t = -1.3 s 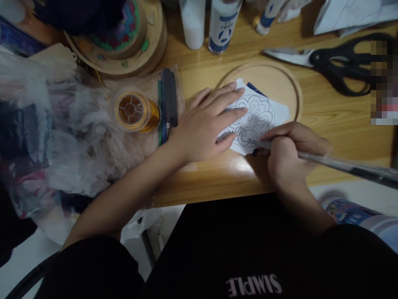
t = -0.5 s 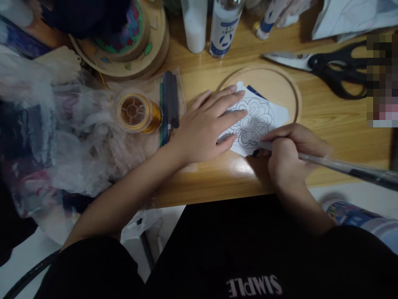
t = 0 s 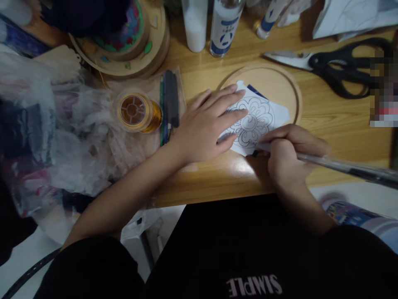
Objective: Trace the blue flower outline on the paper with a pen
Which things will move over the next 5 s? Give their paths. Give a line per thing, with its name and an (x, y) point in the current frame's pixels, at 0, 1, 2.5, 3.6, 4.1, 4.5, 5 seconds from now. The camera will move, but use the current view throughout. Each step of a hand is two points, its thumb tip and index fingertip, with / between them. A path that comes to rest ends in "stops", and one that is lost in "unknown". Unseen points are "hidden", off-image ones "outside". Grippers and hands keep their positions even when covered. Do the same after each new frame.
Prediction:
clear pen with dark end: (330, 164) (329, 163) (331, 162) (338, 165) (334, 163) (343, 166) (339, 164)
right hand: (272, 141)/(257, 142) (275, 141)/(258, 142) (277, 142)/(260, 142) (279, 141)/(264, 142) (279, 140)/(262, 143) (287, 140)/(271, 140) (280, 139)/(267, 142)

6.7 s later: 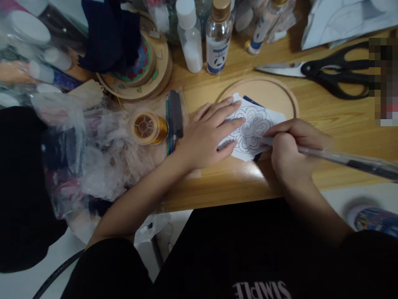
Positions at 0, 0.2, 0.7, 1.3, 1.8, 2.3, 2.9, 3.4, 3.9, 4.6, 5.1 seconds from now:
clear pen with dark end: (333, 157) (331, 156) (333, 156) (334, 156) (335, 157) (333, 157) (334, 155) (336, 156) (334, 155) (365, 167) (327, 161)
right hand: (276, 135)/(263, 138) (273, 135)/(261, 139) (277, 137)/(263, 138) (281, 139)/(265, 140) (281, 139)/(266, 141) (280, 140)/(267, 141) (281, 140)/(265, 142) (283, 142)/(267, 142) (283, 142)/(265, 142) (313, 132)/(303, 130) (270, 135)/(259, 136)

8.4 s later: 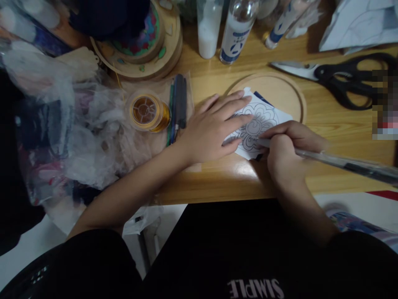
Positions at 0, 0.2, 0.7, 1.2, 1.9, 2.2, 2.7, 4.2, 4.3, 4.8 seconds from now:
clear pen with dark end: (328, 160) (328, 160) (328, 157) (329, 156) (328, 156) (328, 156) (328, 156) (330, 158) (330, 158) (344, 164)
right hand: (271, 137)/(258, 138) (270, 138)/(257, 140) (272, 140)/(257, 141) (272, 139)/(258, 141) (274, 139)/(261, 142) (273, 138)/(261, 141) (273, 138)/(261, 139) (271, 137)/(259, 137) (270, 137)/(257, 139) (284, 141)/(272, 137)

